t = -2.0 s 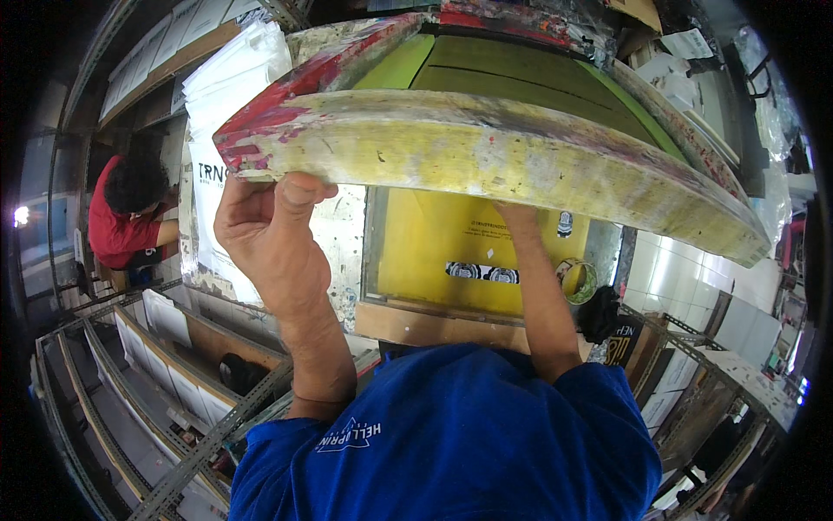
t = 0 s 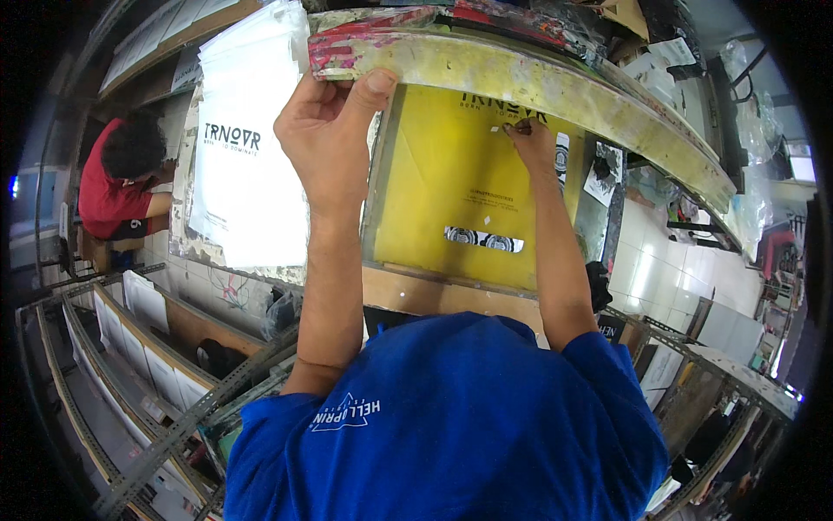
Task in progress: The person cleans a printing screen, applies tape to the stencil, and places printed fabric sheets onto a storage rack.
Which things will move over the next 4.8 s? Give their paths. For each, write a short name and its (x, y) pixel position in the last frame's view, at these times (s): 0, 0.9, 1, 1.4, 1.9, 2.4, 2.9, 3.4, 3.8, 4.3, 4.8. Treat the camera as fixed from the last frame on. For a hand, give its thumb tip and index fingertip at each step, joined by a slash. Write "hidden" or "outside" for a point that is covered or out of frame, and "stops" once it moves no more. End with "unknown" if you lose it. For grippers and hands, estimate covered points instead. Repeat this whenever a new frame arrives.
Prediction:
paint-stained screen printing frame with green mesh: (521, 65) (531, 64) (538, 71) (552, 73) (527, 146) (494, 160) (492, 148) stops
white scrap sheet printed TAMA: hidden hidden hidden hidden hidden hidden (335, 262) (344, 239) (292, 293) (318, 402) (344, 411)
left hand: (384, 65)/(373, 64) (377, 68)/(365, 66) (372, 67)/(362, 66) (375, 59)/(367, 63) (374, 195)/(365, 177) (406, 245)/(380, 203) (400, 371)/(382, 364) (436, 427)/(431, 432) (388, 367)/(377, 363) (307, 384)/(335, 347) (271, 380)/(314, 340)
right hand: (502, 129)/(514, 126) (504, 176)/(513, 164) (521, 188)/(532, 172) (497, 145)/(517, 122) (562, 285)/(571, 272) (561, 315)/(566, 303) (412, 321)/(406, 301) (386, 257)/(375, 237) (342, 295)/(327, 281) (333, 371)/(306, 339) (343, 331)/(327, 289)

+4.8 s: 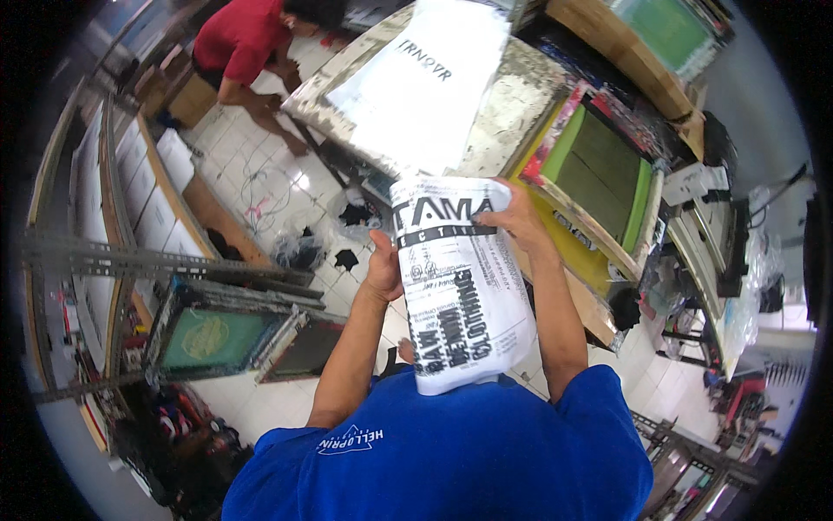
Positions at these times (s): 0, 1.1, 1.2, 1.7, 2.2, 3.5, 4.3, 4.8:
paint-stained screen printing frame with green mesh: (596, 176) (596, 176) (604, 172) (642, 143) (668, 138) stops
white scrap sheet printed TAMA: (458, 284) (656, 261) (645, 288) (643, 330) (655, 246) (636, 232) (660, 245) (638, 239)
left hand: (373, 230)/(435, 224) (529, 157)/(498, 136) (528, 165)/(507, 160) (586, 108)/(570, 84) (607, 72)/(590, 63) (605, 65)/(592, 60) stops
right hand: (479, 221)/(478, 187) (661, 306)/(669, 293) (653, 328)/(662, 316) (640, 361)/(645, 359) (655, 284)/(660, 279) (635, 271)/(642, 264) (651, 286)/(656, 278) (634, 283)/(639, 279)

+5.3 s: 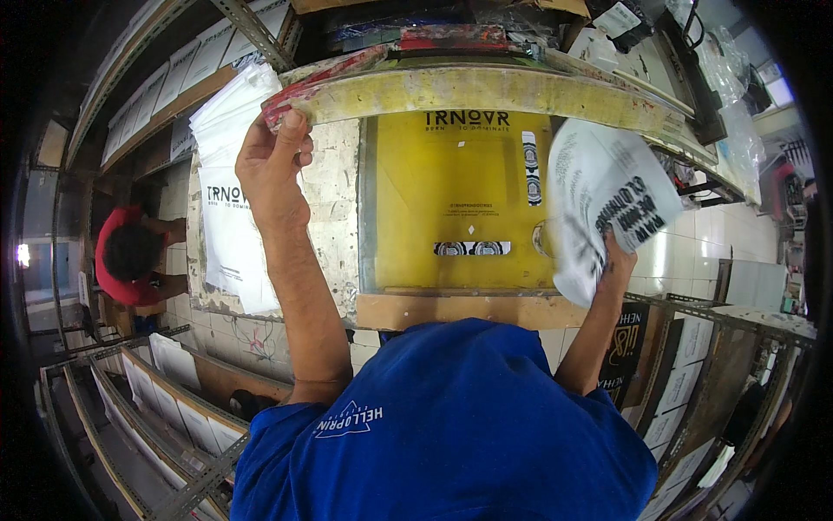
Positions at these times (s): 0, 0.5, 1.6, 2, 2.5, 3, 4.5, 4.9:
paint-stained screen printing frame with green mesh: (476, 78) (475, 76) (468, 74) (472, 75) (482, 76) (489, 79) (463, 106) (445, 108)
white scrap sheet printed TAMA: (605, 206) (590, 205) (564, 203) (610, 194) (601, 194) (595, 184) (559, 219) (591, 212)
left hand: (292, 111)/(294, 110) (295, 110)/(295, 106) (297, 111)/(294, 105) (298, 109)/(295, 104) (290, 110)/(291, 109) (287, 114)/(291, 111) (324, 170)/(309, 150) (350, 170)/(320, 142)
right hand: (604, 228)/(608, 222) (608, 219)/(612, 212) (607, 210)/(613, 206) (616, 209)/(617, 205) (618, 209)/(619, 204) (611, 208)/(617, 202) stops

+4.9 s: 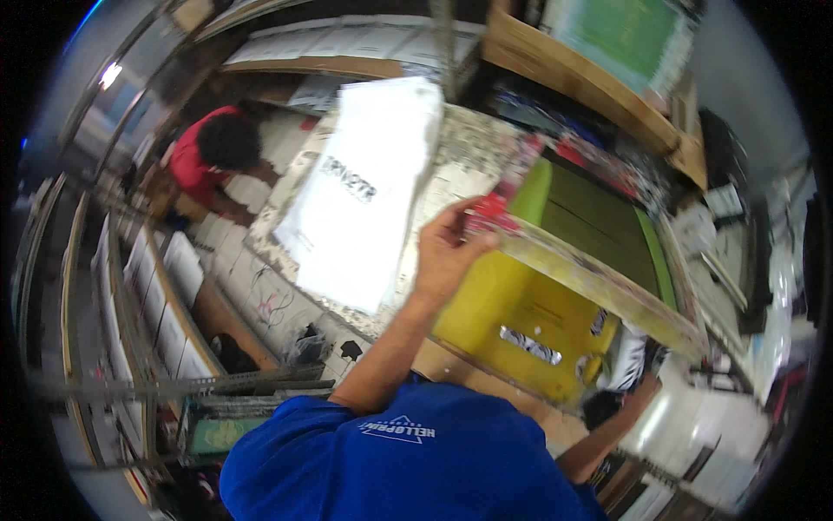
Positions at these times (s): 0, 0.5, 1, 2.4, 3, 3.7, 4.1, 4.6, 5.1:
paint-stained screen printing frame with green mesh: (592, 234) (609, 232) (615, 235) (611, 221) (613, 215) (616, 222) (615, 236) (638, 211) (623, 203)
white scrap sheet printed TAMA: (630, 358) (661, 333) (677, 355) (636, 343) (636, 335) (635, 340) (672, 457) (649, 484) (607, 510)
left hand: (498, 239)/(483, 198) (528, 206)/(508, 171) (536, 193)/(515, 163) (556, 257)/(549, 233) (571, 251)/(567, 220) (506, 210)/(512, 180) (530, 193)/(517, 184) (523, 156)/(510, 159) (532, 132)/(516, 134)
right hand: (646, 357)/(650, 355) (620, 323)/(630, 318) (606, 326)/(616, 320) (672, 347)/(681, 332) (669, 341)/(681, 329) (676, 340)/(681, 329) (656, 491)/(685, 480) (626, 485)/(643, 482) (570, 510)/(594, 507)

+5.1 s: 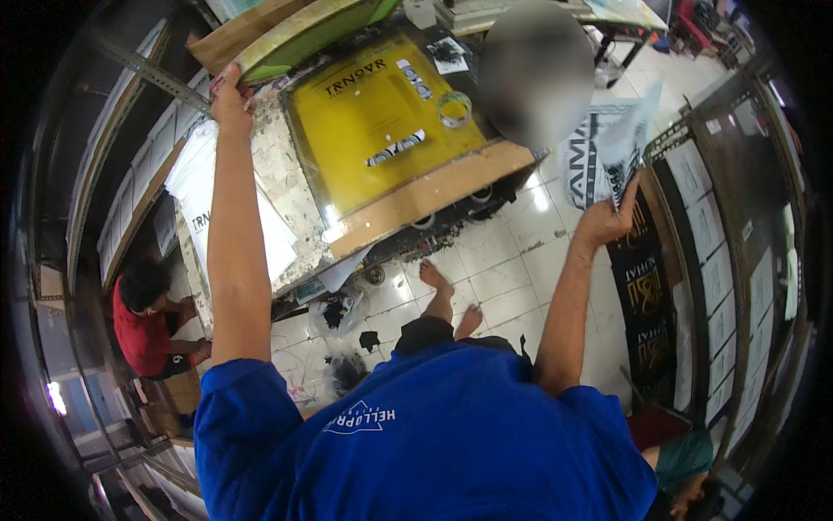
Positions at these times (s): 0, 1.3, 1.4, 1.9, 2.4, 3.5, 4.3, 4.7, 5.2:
paint-stained screen printing frame with green mesh: (319, 29) (300, 32) (307, 17) (308, 29) (308, 32) (309, 21) (293, 19) stops
white sheet printed TRNOVR: (199, 234) (199, 234) (199, 234) (199, 234) (199, 234) (199, 234) (199, 234) (199, 234) (296, 211)
roll of clear tape: (453, 109) (453, 109) (453, 109) (453, 109) (453, 109) (453, 109) (481, 100) (471, 81) (471, 81)
left hand: (233, 65)/(235, 77) (238, 73)/(234, 82) (244, 61)/(239, 68) (283, 83)/(265, 86) (394, 87)/(363, 82) (181, 279)/(186, 283) (479, 123)/(479, 106) (366, 88)/(353, 74) (316, 185)/(306, 184)
right hand: (585, 190)/(595, 163) (423, 289)/(409, 284) (398, 204)/(377, 193) outside outside outside outside outside outside

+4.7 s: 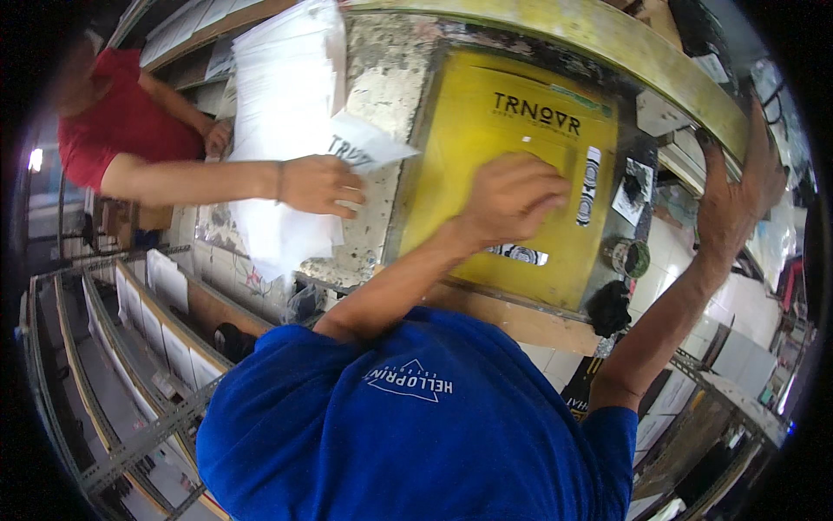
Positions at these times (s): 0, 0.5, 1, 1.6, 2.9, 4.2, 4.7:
paint-stained screen printing frame with green mesh: (579, 33) (585, 26) (586, 23) (566, 22) (565, 24) stops
white sheet printed TRNOVR: (351, 156) (365, 200) (433, 168) (509, 151) (526, 159) stops
left hand: (558, 209)/(564, 184) (407, 202)/(398, 192) (473, 164)/(463, 150) (494, 188)/(488, 151) (505, 204)/(506, 171) (497, 183)/(491, 146) (495, 175)/(488, 137)
right hand: (708, 132)/(747, 97) (712, 122)/(747, 87) (706, 117)/(748, 82) (719, 144)/(754, 93) (725, 142)/(757, 94) (724, 131)/(758, 85) (725, 135)/(758, 85)

